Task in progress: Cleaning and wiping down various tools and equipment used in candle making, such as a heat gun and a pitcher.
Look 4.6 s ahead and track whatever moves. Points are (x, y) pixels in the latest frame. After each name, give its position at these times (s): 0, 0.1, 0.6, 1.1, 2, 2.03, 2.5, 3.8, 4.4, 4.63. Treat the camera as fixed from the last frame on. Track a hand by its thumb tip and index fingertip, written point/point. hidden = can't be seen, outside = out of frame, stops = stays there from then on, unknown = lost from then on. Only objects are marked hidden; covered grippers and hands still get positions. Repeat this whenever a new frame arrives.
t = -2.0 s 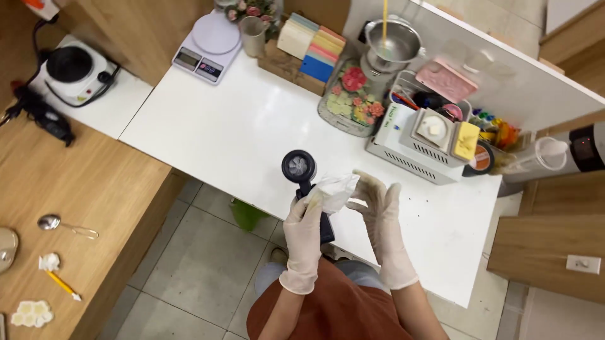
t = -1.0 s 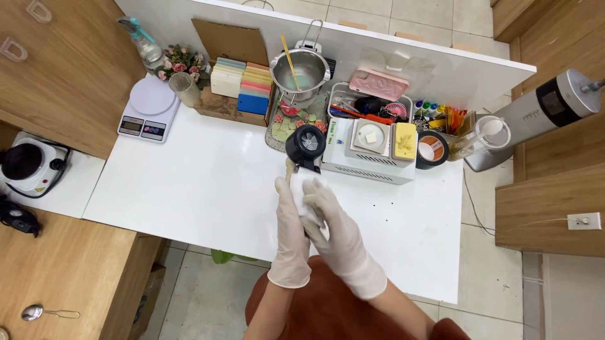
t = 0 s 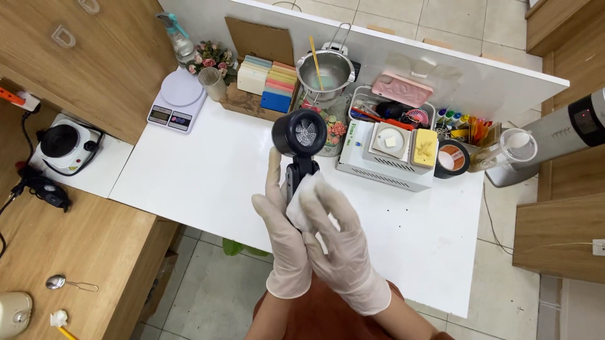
black handheld fan: (302, 168) (300, 173) (299, 178) (313, 182) (313, 171) (311, 169) (308, 168) (338, 159) (303, 144) (277, 151)
white tissue wipe: (301, 203) (309, 199) (312, 197) (349, 180) (311, 203) (308, 208) (309, 225) (321, 218) (309, 209) (294, 238)
left hand: (252, 196)/(276, 152) (257, 205)/(272, 155) (286, 202)/(267, 166) (290, 198)/(291, 163) (284, 191)/(294, 161) (285, 191)/(295, 161) (276, 192)/(286, 155) (310, 178)/(326, 157) (290, 170)/(289, 144) (261, 160)/(289, 142)
right hand: (309, 225)/(308, 194) (311, 210)/(317, 181) (324, 210)/(313, 190) (357, 193)/(345, 171) (320, 222)/(315, 191) (318, 225)/(312, 195) (321, 242)/(315, 210) (333, 225)/(319, 208) (318, 205)/(308, 185) (301, 242)/(294, 213)

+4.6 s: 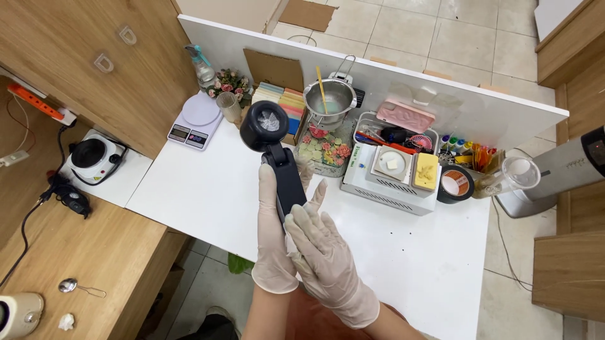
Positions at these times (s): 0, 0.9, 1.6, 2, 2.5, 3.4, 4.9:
black handheld fan: (278, 161) (298, 159) (304, 162) (314, 170) (312, 175) (300, 172) (307, 171)
white tissue wipe: (290, 242) (302, 234) (309, 208) (312, 211) (315, 193) (309, 188) (325, 194)
left hand: (263, 167)/(290, 153) (276, 168)/(313, 153) (280, 176)/(316, 152) (290, 185)/(316, 168) (291, 195)/(314, 175) (296, 189)/(305, 171) (297, 186)/(308, 172)
right hand: (297, 246)/(291, 218) (300, 238)/(292, 211) (315, 225)/(308, 194) (316, 222)/(313, 194) (316, 197)/(324, 177) (320, 197)/(315, 181) (328, 174)/(328, 159)

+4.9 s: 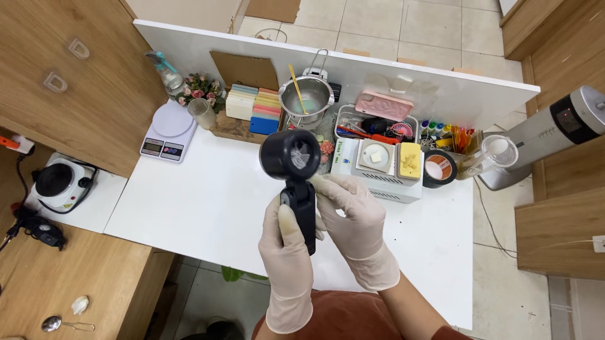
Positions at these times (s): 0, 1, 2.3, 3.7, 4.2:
black handheld fan: (298, 188) (300, 180) (304, 166) (304, 172) (310, 168)
white tissue wipe: (321, 212) (310, 196) (343, 234) (312, 180) (314, 206)
left hand: (290, 207)/(299, 188) (291, 201)/(291, 176) (282, 189)/(299, 165) (284, 177)/(301, 165) (290, 172)/(302, 164)
right hand: (321, 190)/(319, 176) (312, 212)/(314, 194) (323, 223)/(314, 206) (319, 195)/(320, 176) (320, 216)/(316, 198)

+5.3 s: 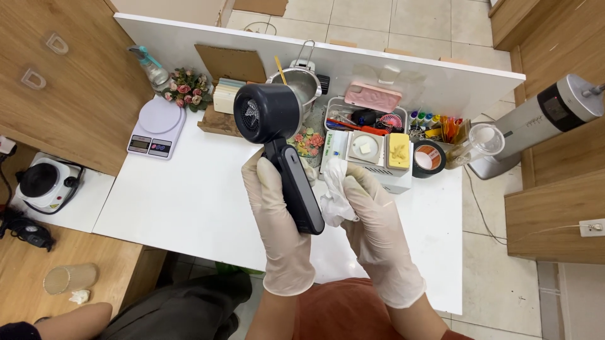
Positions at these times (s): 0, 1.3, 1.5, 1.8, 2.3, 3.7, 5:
black handheld fan: (280, 154) (308, 140) (314, 139) (323, 136) (353, 127) (395, 129) (319, 129)
white tissue wipe: (335, 194) (345, 212) (347, 219) (352, 216) (387, 183) (417, 163) (321, 234)
left hand: (262, 162)/(278, 149) (299, 154)/(291, 137) (304, 153)/(294, 135) (312, 150)/(302, 129) (345, 138)/(336, 118) (382, 132)/(380, 119) (297, 122)/(332, 147)
right hand: (350, 180)/(336, 166) (345, 208)/(351, 203) (348, 210)/(353, 206) (352, 206)/(357, 201) (385, 168)/(391, 165) (412, 162)/(425, 166) (324, 219)/(333, 217)

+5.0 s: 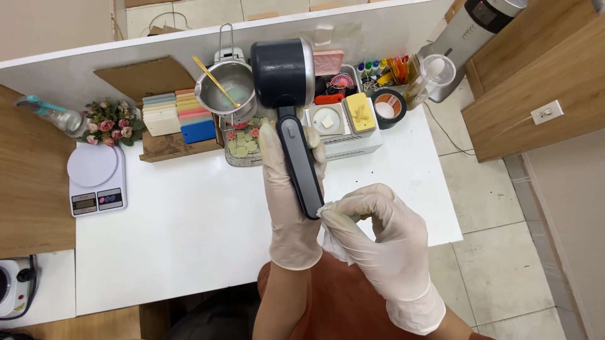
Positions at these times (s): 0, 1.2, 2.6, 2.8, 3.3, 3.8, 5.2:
black handheld fan: (289, 126) (297, 106) (295, 109) (299, 107) (304, 116) (287, 118) (297, 129)
white tissue wipe: (333, 236) (341, 215) (338, 220) (343, 225) (338, 213) (332, 232) (331, 205)
left hand: (263, 128)/(311, 140) (276, 114)/(299, 113) (272, 110)/(311, 131) (274, 111)/(313, 131) (279, 117)/(310, 118) (262, 120)/(296, 129) (273, 130)/(289, 118)
right hand: (330, 219)/(338, 214) (337, 192)/(344, 190) (335, 202)/(345, 199) (342, 202)/(351, 200) (333, 190)/(344, 191) (314, 212)/(326, 212) (322, 173)/(332, 167)

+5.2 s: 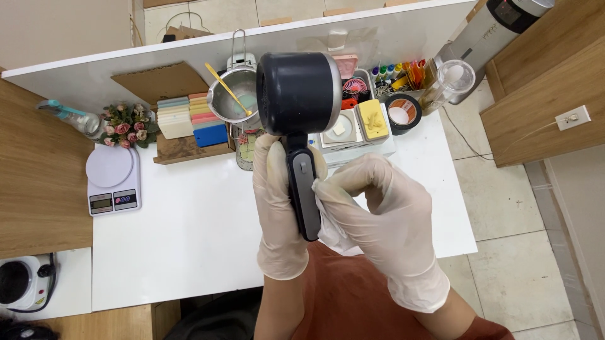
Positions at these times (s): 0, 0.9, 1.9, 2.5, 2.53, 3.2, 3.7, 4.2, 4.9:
black handheld fan: (298, 146) (287, 155) (299, 150) (277, 145) (277, 143) (265, 151) (256, 148) (261, 147) (258, 154)
white tissue wipe: (331, 227) (313, 245) (329, 211) (296, 171) (299, 173) (336, 149) (269, 204) (256, 172) (263, 185)
left hand: (273, 148)/(290, 134) (262, 149)/(286, 141) (266, 142)/(293, 143) (251, 145)/(273, 134) (253, 144)/(274, 134) (240, 153)/(282, 137) (226, 152)/(272, 117) (227, 156)/(282, 120) (226, 161)/(280, 121)
right hand: (322, 193)/(332, 188) (310, 207)/(321, 209) (319, 183)/(331, 181) (303, 189)/(308, 166) (305, 192)/(309, 169) (347, 159)/(349, 134) (296, 226)/(271, 195) (273, 231)/(261, 183) (277, 233)/(268, 181)

